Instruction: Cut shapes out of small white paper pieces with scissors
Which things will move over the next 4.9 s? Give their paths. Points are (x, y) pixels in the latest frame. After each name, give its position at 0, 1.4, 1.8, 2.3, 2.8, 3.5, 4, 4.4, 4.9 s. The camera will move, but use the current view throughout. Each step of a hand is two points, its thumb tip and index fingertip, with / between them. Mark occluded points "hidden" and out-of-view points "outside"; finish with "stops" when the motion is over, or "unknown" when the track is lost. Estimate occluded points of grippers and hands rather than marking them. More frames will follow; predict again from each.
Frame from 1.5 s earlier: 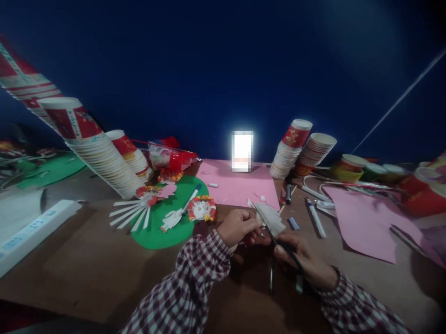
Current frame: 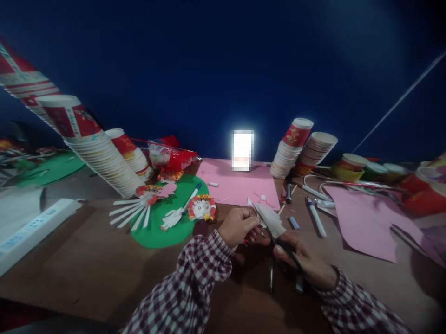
left hand: (260, 221)/(259, 226) (264, 222)/(261, 228) (263, 221)/(261, 227) (263, 221)/(260, 226) (265, 222)/(261, 228) (265, 217)/(260, 223) (259, 215)/(256, 221) (261, 217)/(260, 200) (256, 206)/(254, 210)
right hand: (274, 251)/(273, 254) (276, 247)/(267, 246) (275, 246)/(277, 257) (274, 248)/(268, 251) (274, 246)/(270, 251) (274, 246)/(273, 258) (272, 247)/(268, 249) (275, 248)/(267, 250) (278, 244)/(265, 243)

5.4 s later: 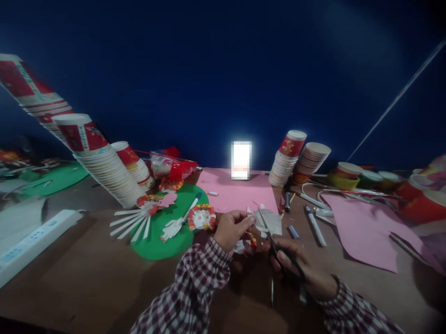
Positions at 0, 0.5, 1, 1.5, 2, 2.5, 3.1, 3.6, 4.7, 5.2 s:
small white paper piece: (267, 222) (268, 224) (270, 222) (269, 220) (267, 218) (267, 216) (265, 215) (263, 215) (261, 216) (259, 216)
left hand: (257, 216)/(253, 220) (261, 221)/(254, 223) (262, 221)/(256, 226) (260, 222)/(258, 226) (262, 223)/(258, 226) (264, 224)/(258, 224) (263, 220)/(259, 226) (264, 222)/(259, 230) stops
right hand: (276, 253)/(265, 252) (270, 257)/(260, 253) (269, 256)/(258, 248) (270, 253)/(260, 249) (270, 252)/(262, 249) (268, 251)/(258, 243) (267, 250)/(259, 238) (270, 248)/(260, 240) (270, 246)/(262, 243) (269, 245)/(260, 242)

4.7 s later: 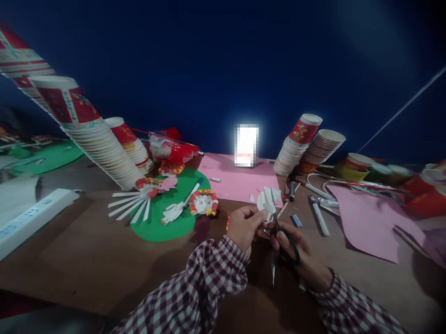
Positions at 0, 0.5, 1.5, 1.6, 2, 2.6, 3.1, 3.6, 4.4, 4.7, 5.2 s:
small white paper piece: (268, 203) (266, 203) (264, 203) (264, 204) (264, 204) (264, 205) stops
right hand: (276, 233)/(267, 230) (275, 232)/(265, 229) (276, 231)/(266, 232) (277, 231)/(266, 234) (276, 229)/(267, 234) (273, 233)/(264, 230) (269, 239)/(259, 230) (272, 237)/(262, 232) (271, 239)/(261, 230) (272, 239)/(261, 229) (274, 236)/(264, 237)

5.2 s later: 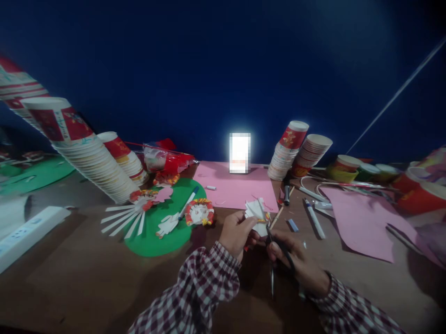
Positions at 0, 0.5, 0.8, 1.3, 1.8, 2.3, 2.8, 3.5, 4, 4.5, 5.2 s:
small white paper piece: (256, 214) (256, 214) (256, 215) (256, 215) (257, 215) (257, 216) (258, 216) (260, 217) (260, 219) (261, 220) (263, 221)
right hand: (268, 243)/(260, 245) (268, 243)/(262, 246) (267, 244)/(259, 242) (267, 243)/(258, 241) (266, 243)/(262, 248) (266, 243)/(259, 242) (265, 243)/(258, 243) (266, 241)/(261, 241) (264, 243)/(263, 237) (266, 241)/(259, 238) (271, 240)/(272, 252)

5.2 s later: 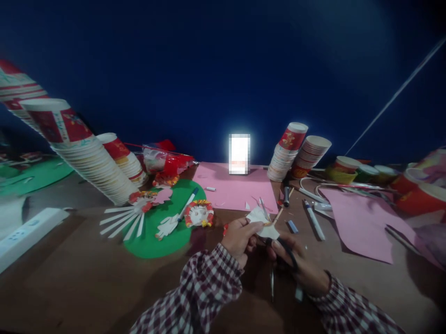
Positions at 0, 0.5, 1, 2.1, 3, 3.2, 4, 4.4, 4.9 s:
black-handled scissors: (272, 241) (272, 241) (273, 241) (273, 239) (274, 240) (275, 240) (280, 227) (290, 227) (289, 223)
left hand: (267, 222)/(261, 225) (267, 222)/(260, 228) (267, 222)/(261, 229) (266, 223)/(260, 227) (268, 224)/(261, 229) (269, 224)/(261, 228) (258, 211)/(258, 223) (263, 221)/(261, 234) (263, 220)/(261, 231)
right hand: (271, 242)/(272, 254) (270, 244)/(272, 252) (269, 242)/(274, 255) (266, 244)/(269, 251) (265, 244)/(269, 251) (265, 244)/(270, 252) (277, 231)/(269, 223) (274, 237)/(277, 220) (282, 228)/(275, 216)

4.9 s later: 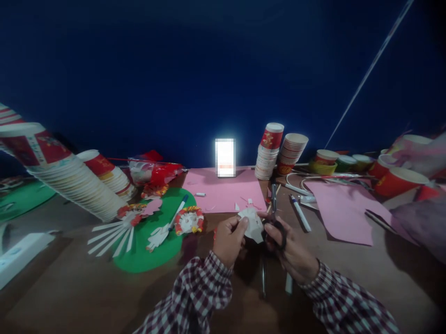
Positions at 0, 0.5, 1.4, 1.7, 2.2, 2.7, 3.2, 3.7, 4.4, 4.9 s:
black-handled scissors: (272, 219) (278, 219) (280, 218) (276, 219) (260, 230) stops
small white paper piece: (252, 225) (256, 224) (259, 231) (254, 228) (245, 222) stops
left hand: (249, 219)/(249, 231) (238, 208)/(249, 220) (257, 232)/(251, 236) (256, 228)/(253, 224) (248, 219)/(246, 219) (249, 221)/(247, 222) stops
right hand: (265, 225)/(260, 214) (266, 226)/(268, 210) (268, 224)/(268, 208) (265, 226)/(264, 213) (256, 238)/(248, 235) (254, 239)/(247, 238) (253, 239)/(245, 231) (253, 239)/(246, 233) (254, 239)/(248, 237) (254, 240)/(250, 241)

